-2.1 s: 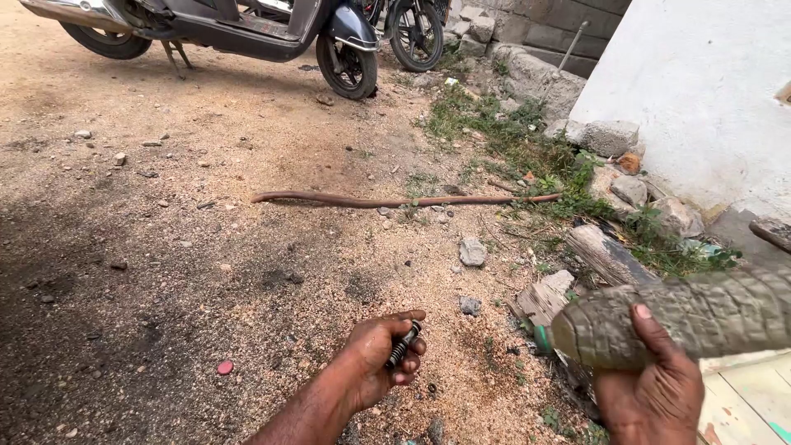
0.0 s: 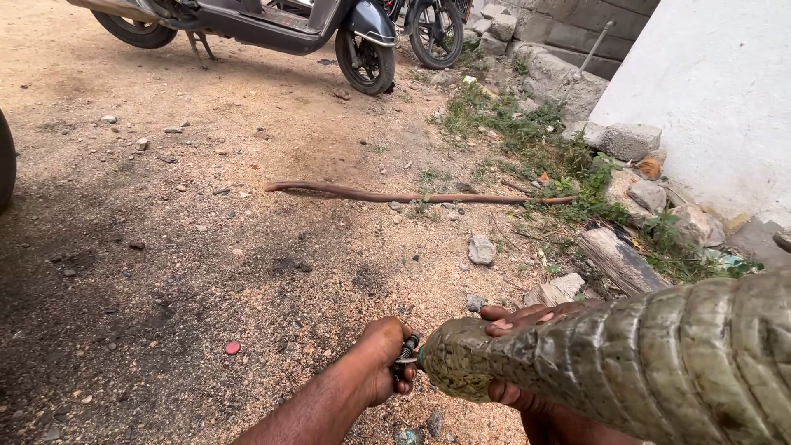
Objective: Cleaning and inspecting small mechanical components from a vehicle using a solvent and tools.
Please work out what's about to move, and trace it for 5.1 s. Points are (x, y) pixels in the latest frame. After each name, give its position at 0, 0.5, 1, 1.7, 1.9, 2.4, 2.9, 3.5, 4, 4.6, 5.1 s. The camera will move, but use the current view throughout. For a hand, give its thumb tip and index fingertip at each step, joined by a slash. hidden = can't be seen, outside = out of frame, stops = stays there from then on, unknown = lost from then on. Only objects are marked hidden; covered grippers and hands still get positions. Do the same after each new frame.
dirty plastic bottle with green cap: hidden hidden (655, 349) (672, 345) (673, 346) (584, 343) (573, 440) outside stops
small metal piston with spring: (404, 357) (405, 354) (413, 358) (423, 364) (425, 365) (413, 356) (358, 346) (315, 343) (278, 342) (284, 349) (276, 355)
left hand: (396, 333)/(413, 344) (399, 331)/(417, 342) (423, 330)/(445, 335) (437, 338)/(453, 350) (435, 342)/(452, 347) (436, 346)/(447, 333) (371, 349)/(383, 319) (320, 326)/(338, 315) (312, 305)/(317, 294) (321, 299)/(322, 293) (320, 307)/(320, 308)

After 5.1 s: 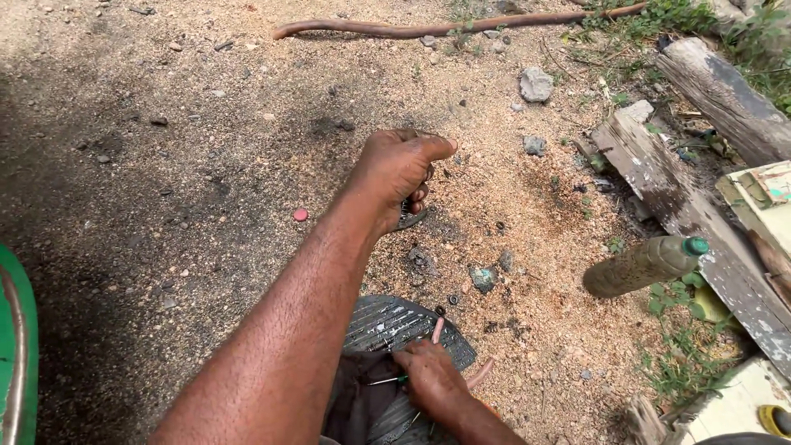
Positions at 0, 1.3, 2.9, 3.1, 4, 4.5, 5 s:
small metal piston with spring: (407, 204) hidden (566, 184) (565, 186) (563, 195) (544, 197) (534, 192)
green-handled screwdriver: (400, 379) (439, 378) (613, 230) (629, 242) (653, 246) (638, 219) (654, 206)
left hand: (450, 149)/(442, 153) (457, 148)/(449, 149) (526, 75)/(550, 136) (525, 82)/(549, 139) (530, 90)/(545, 143) (522, 112)/(525, 156) (505, 101)/(516, 152)
right hand: (411, 378)/(396, 361) (446, 393)/(437, 377) (537, 261)/(516, 255) (531, 265)/(523, 247) (560, 254)/(525, 257) (531, 261)/(537, 233) (540, 249)/(537, 231)

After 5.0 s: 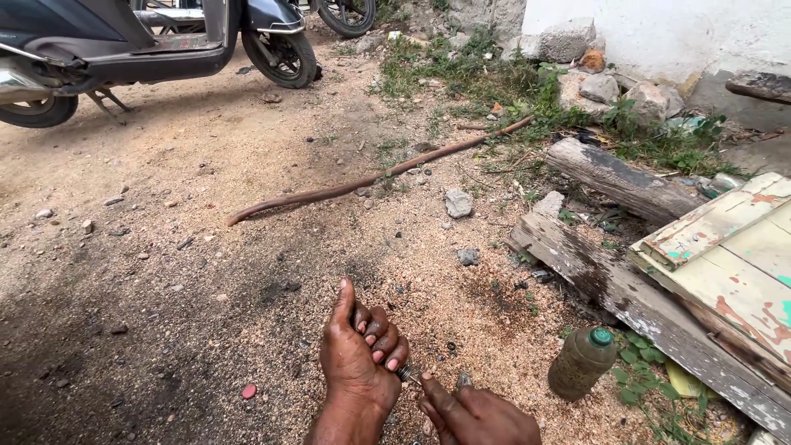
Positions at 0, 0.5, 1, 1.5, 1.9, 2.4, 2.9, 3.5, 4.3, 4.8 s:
small metal piston with spring: (387, 357) (381, 355) (375, 349) (369, 335) (368, 338) (364, 333) (366, 336) (369, 334) (356, 327) (356, 329)
green-handled screwdriver: (420, 387) (426, 395) (425, 394) (435, 414) (421, 391) (421, 390) (434, 409) (431, 392) (443, 398) (437, 401)
left hand: (340, 281)/(358, 325) (332, 282)/(348, 325) (331, 282)/(348, 321) (346, 289)/(376, 287) (358, 299)/(386, 282) (351, 296)/(367, 262) (345, 289)/(384, 272) (357, 291)/(391, 269) (339, 292)/(370, 272) (340, 295)/(369, 278)
right hand: (429, 404)/(427, 381) (438, 395)/(420, 393) (432, 401)/(419, 391) (443, 389)/(407, 397) (425, 395)/(415, 375) (421, 396)/(412, 378) (436, 385)/(407, 389) (426, 404)/(419, 380) (448, 367)/(419, 369) (431, 391)/(424, 369)

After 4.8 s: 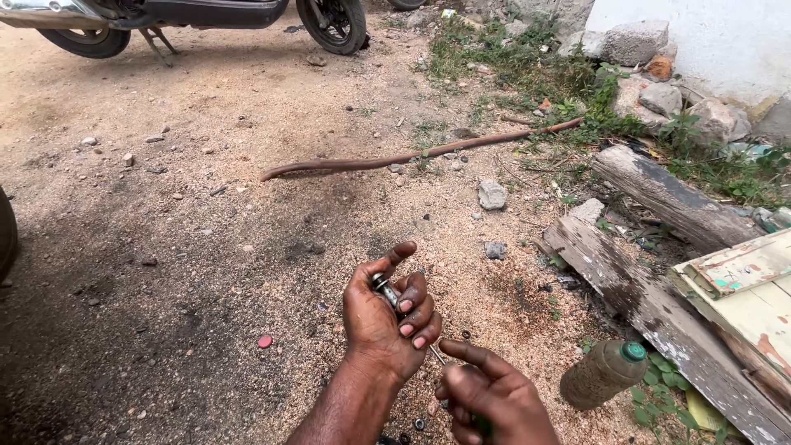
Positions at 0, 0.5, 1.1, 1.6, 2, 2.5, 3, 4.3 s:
small metal piston with spring: (392, 299) (392, 300) (401, 295) (402, 296) (402, 296) (401, 300) (401, 296) (403, 311)
left hand: (381, 263)/(412, 251) (382, 267)/(413, 256) (388, 255)/(424, 250) (389, 257)/(422, 254) (389, 266)/(421, 258) (385, 271)/(418, 267) (386, 263)/(418, 265) (385, 263)/(404, 279)
right hand: (454, 373)/(448, 351) (437, 385)/(438, 351) (444, 379)/(445, 357) (477, 362)/(448, 357) (441, 387)/(442, 363) (444, 386)/(441, 362) (466, 374)/(447, 359) (451, 371)/(436, 358)

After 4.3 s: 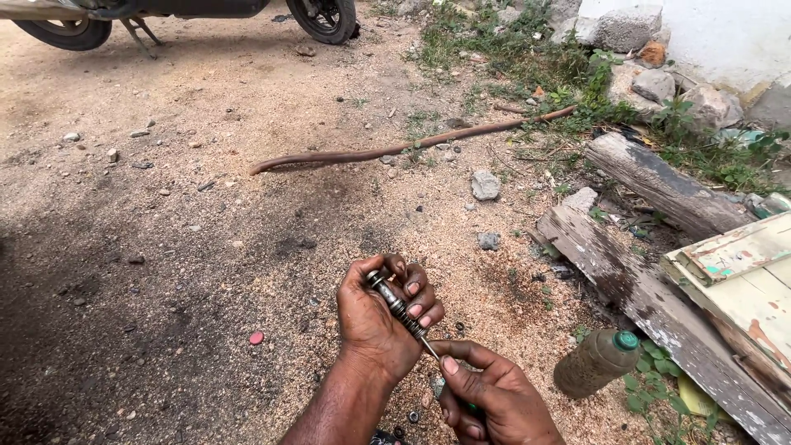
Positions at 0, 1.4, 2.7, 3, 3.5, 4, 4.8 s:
left hand: (377, 257)/(396, 273) (376, 260)/(384, 282) (375, 257)/(380, 284) (372, 265)/(379, 289) (370, 263)/(376, 286) stops
right hand: (446, 363)/(431, 351) (447, 367)/(436, 344) (449, 367)/(424, 352) (463, 353)/(433, 348) (456, 355)/(436, 342) (441, 375)/(429, 356) (465, 359)/(436, 349)

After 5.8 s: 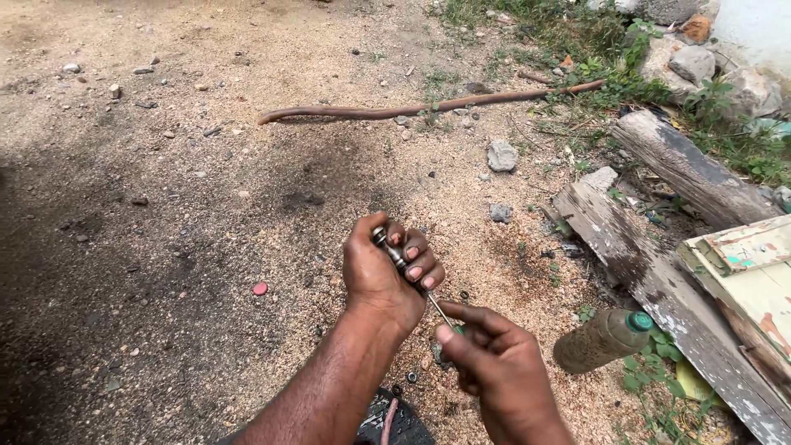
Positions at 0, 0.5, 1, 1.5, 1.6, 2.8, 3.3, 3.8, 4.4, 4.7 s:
small metal piston with spring: (397, 257) (397, 263) (443, 279) (441, 302) (444, 301) (423, 311) (394, 386) hidden hidden hidden
green-handled screwdriver: (455, 331) (463, 331) (521, 314) (526, 312) (531, 319) (460, 327) (434, 377) (414, 415) (427, 411) (450, 420)
left hand: (378, 219)/(388, 243) (376, 224)/(389, 244) (422, 251)/(439, 259) (474, 324)/(455, 323) (477, 316)/(464, 314) (453, 304)/(417, 316) (376, 375)/(366, 387) (397, 396)/(386, 404) (403, 398)/(386, 399) (393, 398)/(384, 402)
right hand: (447, 331)/(438, 311) (447, 328)/(441, 312) (502, 321)/(506, 302) (512, 329)/(513, 304) (515, 332)/(521, 306) (470, 322)/(462, 316) unknown

